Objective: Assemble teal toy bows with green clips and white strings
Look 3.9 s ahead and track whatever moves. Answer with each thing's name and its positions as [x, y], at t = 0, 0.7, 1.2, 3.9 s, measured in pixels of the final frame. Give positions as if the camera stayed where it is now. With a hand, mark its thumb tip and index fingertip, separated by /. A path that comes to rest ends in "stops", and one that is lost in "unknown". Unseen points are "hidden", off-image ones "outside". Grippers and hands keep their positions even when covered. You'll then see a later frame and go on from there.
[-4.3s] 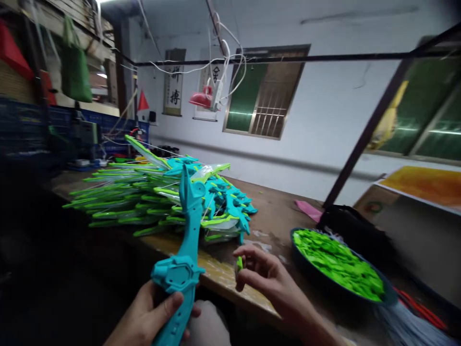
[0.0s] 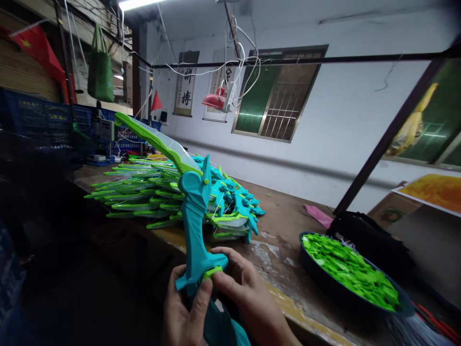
teal toy bow with green limbs: [200, 269] [206, 272] [222, 270] [174, 333]
green plastic clip: [212, 273] [216, 276] [231, 274] hidden
right hand: [212, 275]/[210, 255] [215, 276]/[214, 262] [231, 277]/[235, 268] [308, 325]/outside

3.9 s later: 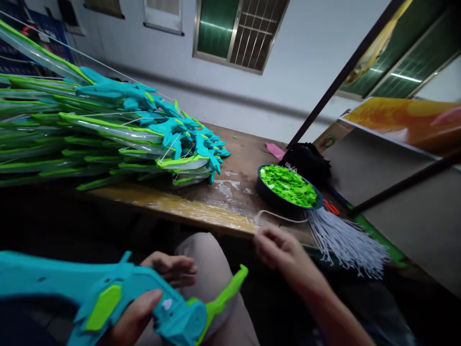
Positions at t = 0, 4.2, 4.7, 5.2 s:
teal toy bow with green limbs: [108, 298] [98, 283] [28, 276] [24, 298]
left hand: [158, 281]/[162, 267] [43, 254]/[82, 224] [30, 229]/[56, 227] unknown

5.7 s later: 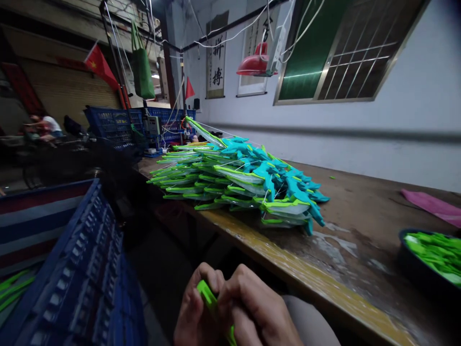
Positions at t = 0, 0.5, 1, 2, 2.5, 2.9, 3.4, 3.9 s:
teal toy bow with green limbs: [215, 308] [215, 313] [216, 314] hidden hidden hidden [208, 279] [216, 297]
white string: hidden hidden hidden [199, 310] [195, 311] [189, 308] [209, 282] [224, 263]
left hand: [197, 290]/[215, 295] [225, 320]/[228, 300] [232, 299]/[230, 309] unknown
right hand: [235, 300]/[229, 318] [230, 307]/[225, 270] [235, 303]/[225, 285] [216, 303]/[207, 322] [205, 304]/[202, 323] [204, 306]/[198, 315] [216, 289]/[208, 285] [231, 246]/[231, 258]

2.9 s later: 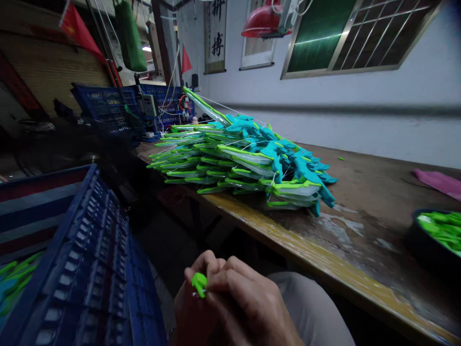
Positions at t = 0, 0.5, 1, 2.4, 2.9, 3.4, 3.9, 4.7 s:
teal toy bow with green limbs: hidden [216, 262] [224, 280] [230, 292] [232, 302] [235, 310] [232, 312] [237, 317]
white string: [197, 293] [217, 267] [232, 247] [237, 273] [241, 282] [246, 291] [247, 299] [255, 306]
right hand: [213, 291]/[207, 301] [225, 274]/[215, 269] [241, 231]/[240, 242] [244, 274]/[236, 279] [242, 278]/[239, 289] [243, 279]/[244, 284] [241, 280]/[248, 289] [247, 276]/[252, 277]

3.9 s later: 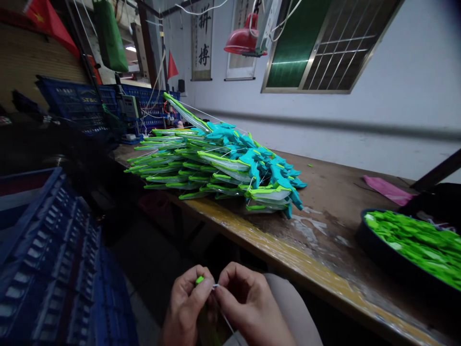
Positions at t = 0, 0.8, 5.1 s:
white string: [220, 306] [228, 312] hidden
left hand: [212, 274]/[209, 293] [220, 278]/[216, 292] outside
right hand: [216, 287]/[222, 295] [221, 282]/[226, 283] unknown

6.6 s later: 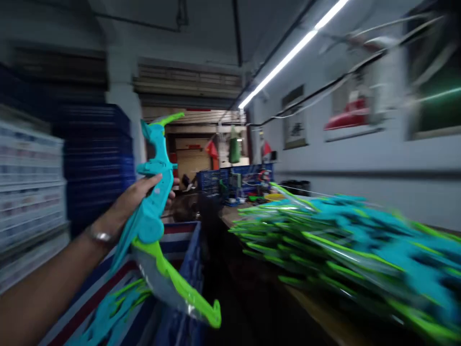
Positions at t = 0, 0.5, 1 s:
teal toy bow with green limbs: [157, 187] [393, 341] outside
left hand: [164, 174]/[172, 181] outside outside

